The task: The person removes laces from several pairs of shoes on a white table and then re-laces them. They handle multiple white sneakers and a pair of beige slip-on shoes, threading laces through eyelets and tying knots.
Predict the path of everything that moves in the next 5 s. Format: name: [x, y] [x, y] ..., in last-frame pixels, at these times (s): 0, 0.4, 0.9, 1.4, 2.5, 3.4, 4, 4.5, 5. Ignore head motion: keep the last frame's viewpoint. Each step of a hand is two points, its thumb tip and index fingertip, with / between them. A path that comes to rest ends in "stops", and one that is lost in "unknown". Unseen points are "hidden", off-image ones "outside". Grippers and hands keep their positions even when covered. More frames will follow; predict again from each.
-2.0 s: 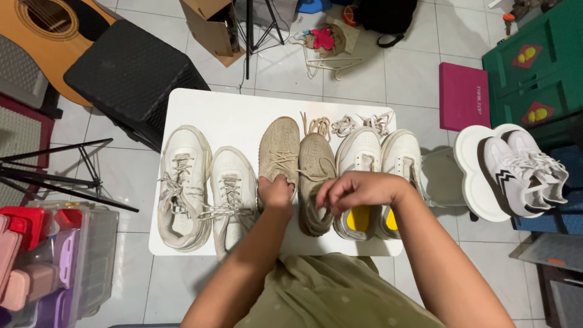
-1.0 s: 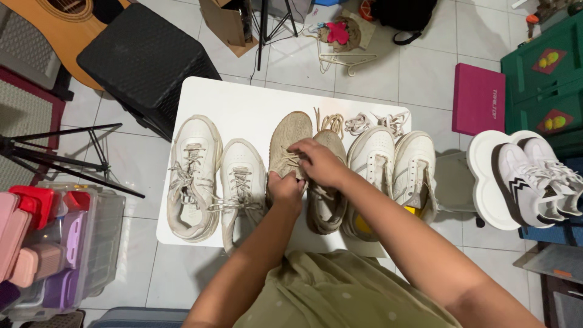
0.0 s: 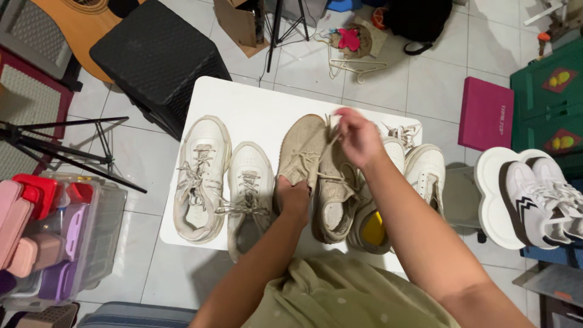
beige shoelace: [308, 159] [297, 160] [309, 156] [302, 158] [300, 157] [301, 157] [296, 156] [298, 159] [278, 161]
left hand: [308, 180]/[299, 175] [309, 179]/[300, 174] [298, 173]/[297, 175] [298, 171]/[298, 175] [308, 180]/[307, 185] [293, 176]/[292, 166] [290, 172]/[289, 166] [280, 167]/[281, 166] [204, 112]/[205, 114]
right hand: [343, 121]/[335, 121] [301, 154]/[289, 150] [307, 108]/[302, 109] [310, 165]/[308, 161] [309, 171]/[306, 168] [304, 164]/[303, 164] [302, 162]/[300, 163] [308, 179]/[311, 166] [317, 189]/[322, 182]

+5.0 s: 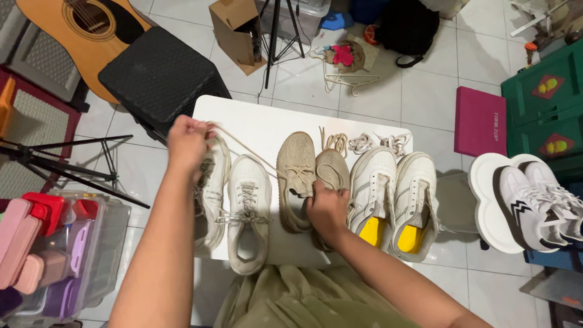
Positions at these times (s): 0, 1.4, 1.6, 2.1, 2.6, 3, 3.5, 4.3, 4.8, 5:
beige shoelace: [273, 170] [297, 175] [296, 174] [293, 175] [289, 179] [327, 174] [306, 174] [314, 170] [305, 181] [301, 183]
left hand: [201, 125]/[202, 127] [285, 192]/[276, 180] [284, 190]/[281, 179] [271, 187]/[270, 178] [263, 142]/[262, 141] [303, 140]/[302, 126] [308, 185]/[299, 195] [298, 186]/[286, 188] [301, 194]/[286, 194] [301, 194]/[287, 195]
right hand: [311, 198]/[316, 190] [315, 198]/[321, 179] [311, 193]/[317, 179] [309, 199]/[321, 186] [375, 147]/[371, 148] [396, 95]/[382, 87] [340, 135]/[326, 129] [325, 165]/[320, 158] [310, 176]/[308, 168] [307, 182]/[305, 174]

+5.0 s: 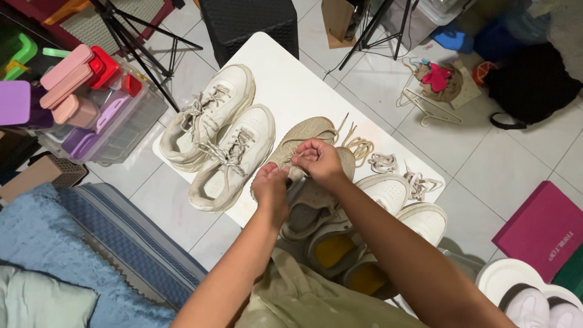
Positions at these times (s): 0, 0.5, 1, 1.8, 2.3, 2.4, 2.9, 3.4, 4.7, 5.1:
beige knit shoe: [286, 155] [285, 158] [286, 158] [285, 158] [287, 156] [287, 156] [288, 155] [294, 143] [275, 149] [277, 153]
beige shoelace: [290, 158] [288, 163] [288, 163] [288, 165] [291, 157] [292, 157] [291, 157] [293, 147] [281, 144] [256, 141]
left hand: [286, 169]/[276, 163] [272, 162]/[277, 169] [273, 164]/[278, 170] [280, 173]/[278, 170] [274, 166]/[279, 172] [275, 165]/[279, 171] [277, 164]/[279, 166] [273, 153]/[274, 153] [247, 143]/[262, 143] [178, 62]/[185, 57]
right hand: [295, 159]/[298, 152] [290, 164]/[295, 158] [291, 169]/[291, 150] [289, 169]/[293, 149] [291, 168]/[301, 157] [292, 168]/[302, 157] [295, 162]/[301, 151] [294, 174]/[307, 168] [277, 178]/[291, 176] [281, 179]/[294, 178]

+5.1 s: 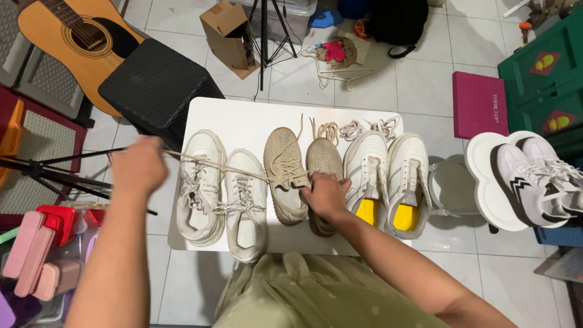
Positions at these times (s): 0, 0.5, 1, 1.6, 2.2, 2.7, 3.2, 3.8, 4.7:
beige knit shoe: [286, 175] [283, 172] [282, 164] [288, 169] [295, 164] [297, 158] [297, 157] [289, 159] [286, 158]
beige shoelace: [264, 177] [273, 173] [282, 160] [298, 161] [301, 160] [302, 155] [303, 155] [294, 166] [290, 170]
left hand: [160, 157]/[162, 150] [183, 146]/[170, 137] [278, 180]/[276, 175] [269, 180]/[261, 174] [306, 177]/[295, 181] [306, 179]/[294, 182] [307, 177]/[295, 180] [306, 176]/[295, 181] [309, 178]/[290, 183]
right hand: [304, 192]/[313, 185] [304, 186]/[311, 182] [287, 150]/[285, 143] [357, 118]/[352, 119] [330, 159]/[326, 148] [324, 167]/[324, 151] [323, 162]/[324, 149] [311, 160]/[303, 157] [306, 171]/[301, 167]

